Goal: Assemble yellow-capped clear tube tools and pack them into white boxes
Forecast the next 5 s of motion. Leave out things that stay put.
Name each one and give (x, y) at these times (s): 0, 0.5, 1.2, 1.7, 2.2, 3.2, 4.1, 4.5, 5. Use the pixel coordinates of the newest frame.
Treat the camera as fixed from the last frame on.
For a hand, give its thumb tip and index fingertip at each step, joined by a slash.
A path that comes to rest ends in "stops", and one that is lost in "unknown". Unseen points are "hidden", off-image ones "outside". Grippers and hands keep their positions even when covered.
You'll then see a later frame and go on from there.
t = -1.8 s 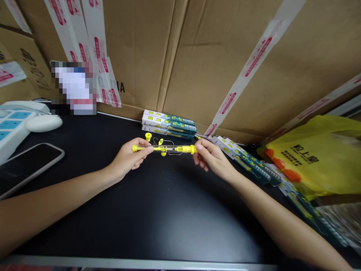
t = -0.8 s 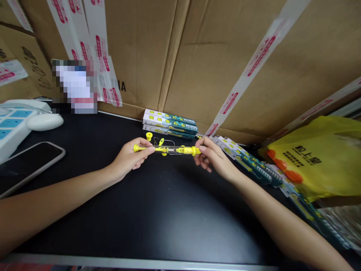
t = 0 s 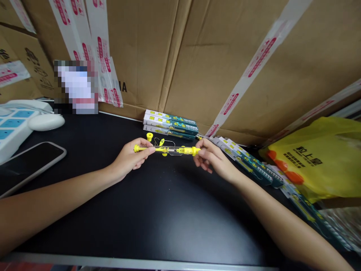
right hand: (196, 148)/(198, 154) (195, 148)/(198, 155) (195, 152)/(196, 147) (194, 153)/(197, 148) (195, 155)/(199, 151) (189, 157)/(193, 153) stops

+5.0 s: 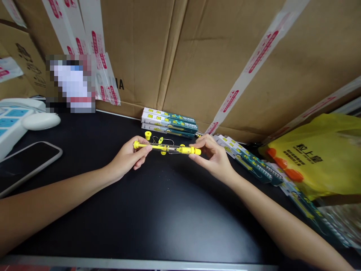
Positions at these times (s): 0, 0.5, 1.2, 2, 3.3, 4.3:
left hand: (153, 146)/(148, 146) (155, 147)/(148, 145) (154, 146)/(149, 144) (153, 147)/(147, 134) (154, 148)/(145, 148) (154, 148)/(146, 148)

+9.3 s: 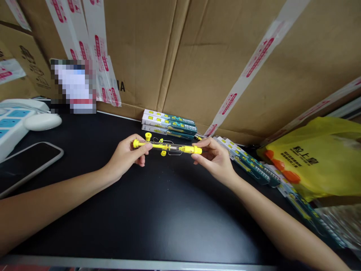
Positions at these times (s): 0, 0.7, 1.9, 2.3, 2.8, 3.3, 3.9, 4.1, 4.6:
left hand: (154, 145)/(146, 148) (152, 144)/(146, 145) (153, 144)/(146, 145) (153, 146)/(146, 146) (153, 144)/(146, 144) (153, 146)/(145, 144) (152, 146)/(146, 134) (151, 146)/(145, 144) (152, 147)/(144, 147)
right hand: (192, 156)/(195, 149) (188, 159)/(192, 153) (189, 157)/(192, 151) (188, 160)/(192, 153) (187, 161)/(192, 155) stops

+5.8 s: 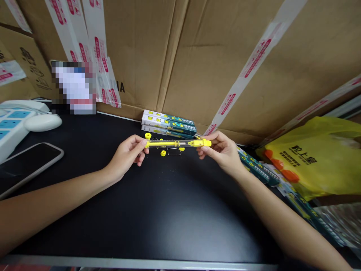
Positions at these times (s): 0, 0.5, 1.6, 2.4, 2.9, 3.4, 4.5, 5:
yellow-capped clear tube tool: (178, 143) (177, 142) (179, 143) (169, 151) (167, 152) (166, 152) (172, 143) (170, 144)
left hand: (150, 141)/(146, 147) (147, 138)/(144, 144) (152, 145)/(146, 147) (148, 143)/(146, 151) (147, 142)/(146, 150) (151, 145)/(151, 139) (147, 140)/(140, 135) (145, 140)/(136, 137)
right hand: (201, 148)/(203, 141) (199, 149)/(202, 144) (199, 147)/(203, 142) (190, 161)/(196, 153) (187, 161)/(192, 156) (187, 160)/(191, 155) (191, 154)/(198, 150) (189, 156)/(196, 152)

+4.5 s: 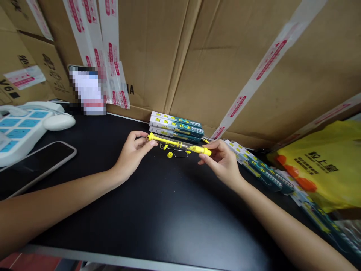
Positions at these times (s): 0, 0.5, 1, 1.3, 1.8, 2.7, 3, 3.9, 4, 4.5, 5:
yellow-capped clear tube tool: (180, 145) (178, 146) (176, 148) (178, 148) (179, 148) (178, 148) (177, 148) (177, 170) (175, 172) (161, 176) (164, 168)
left hand: (156, 141)/(149, 136) (154, 141)/(145, 138) (154, 141)/(144, 142) (155, 143)/(146, 145) (156, 144)/(146, 146) (155, 143)/(146, 144) (156, 141)/(154, 136) (188, 176)/(189, 167) (189, 177)/(189, 169) (181, 168)/(175, 162) (177, 167)/(179, 162)
right hand: (200, 157)/(206, 152) (198, 159)/(204, 154) (195, 161)/(201, 156) (197, 159)/(202, 154) (198, 157)/(205, 154) (197, 159)/(202, 154) (197, 162)/(201, 154) (200, 171)/(196, 159) (202, 173)/(198, 162) (202, 155)/(194, 147) (185, 160)/(177, 152)

